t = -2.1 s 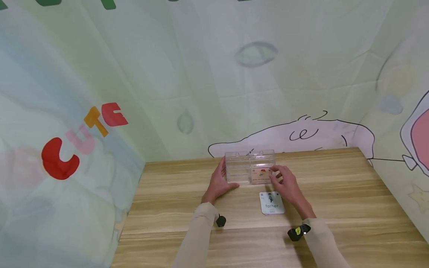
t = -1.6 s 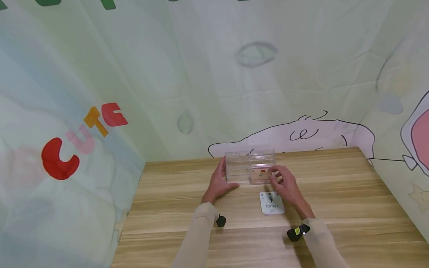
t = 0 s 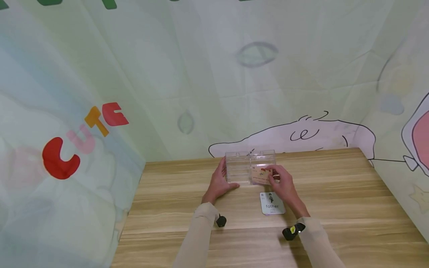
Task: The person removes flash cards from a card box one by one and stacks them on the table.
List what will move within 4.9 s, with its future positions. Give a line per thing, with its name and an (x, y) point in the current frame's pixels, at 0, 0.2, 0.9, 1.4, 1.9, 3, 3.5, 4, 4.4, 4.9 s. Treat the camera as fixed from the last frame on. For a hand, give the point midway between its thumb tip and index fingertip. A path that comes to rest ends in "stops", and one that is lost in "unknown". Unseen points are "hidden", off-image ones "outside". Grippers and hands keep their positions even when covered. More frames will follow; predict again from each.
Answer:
peach flash card: hidden (261, 175) (270, 178) (270, 186) (271, 192) (271, 200) stops

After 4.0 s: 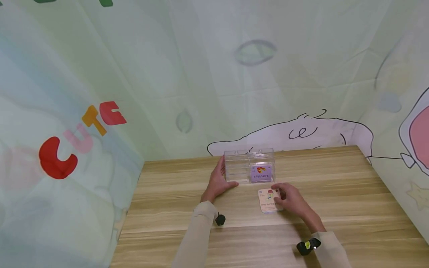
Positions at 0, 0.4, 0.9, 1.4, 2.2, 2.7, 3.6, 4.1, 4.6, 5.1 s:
right hand: (264, 193) (264, 193) (263, 193) (263, 193) (264, 193) (263, 193) (262, 173) stops

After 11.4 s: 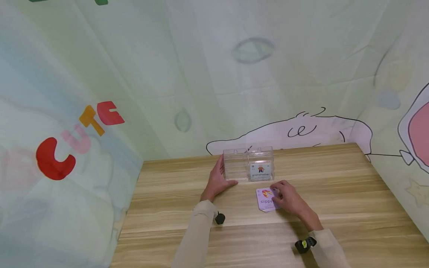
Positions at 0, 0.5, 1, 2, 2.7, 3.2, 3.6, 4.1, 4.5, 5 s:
right hand: (262, 192) (263, 190) (262, 178) (260, 170) (259, 170) (259, 170) (259, 170) (257, 170) stops

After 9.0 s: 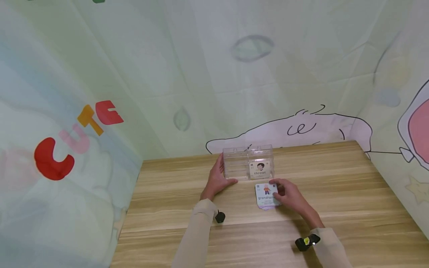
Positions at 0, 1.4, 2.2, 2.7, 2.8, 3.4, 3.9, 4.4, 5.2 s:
right hand: (263, 188) (262, 189) (262, 189) (260, 178) (260, 174) (258, 168) stops

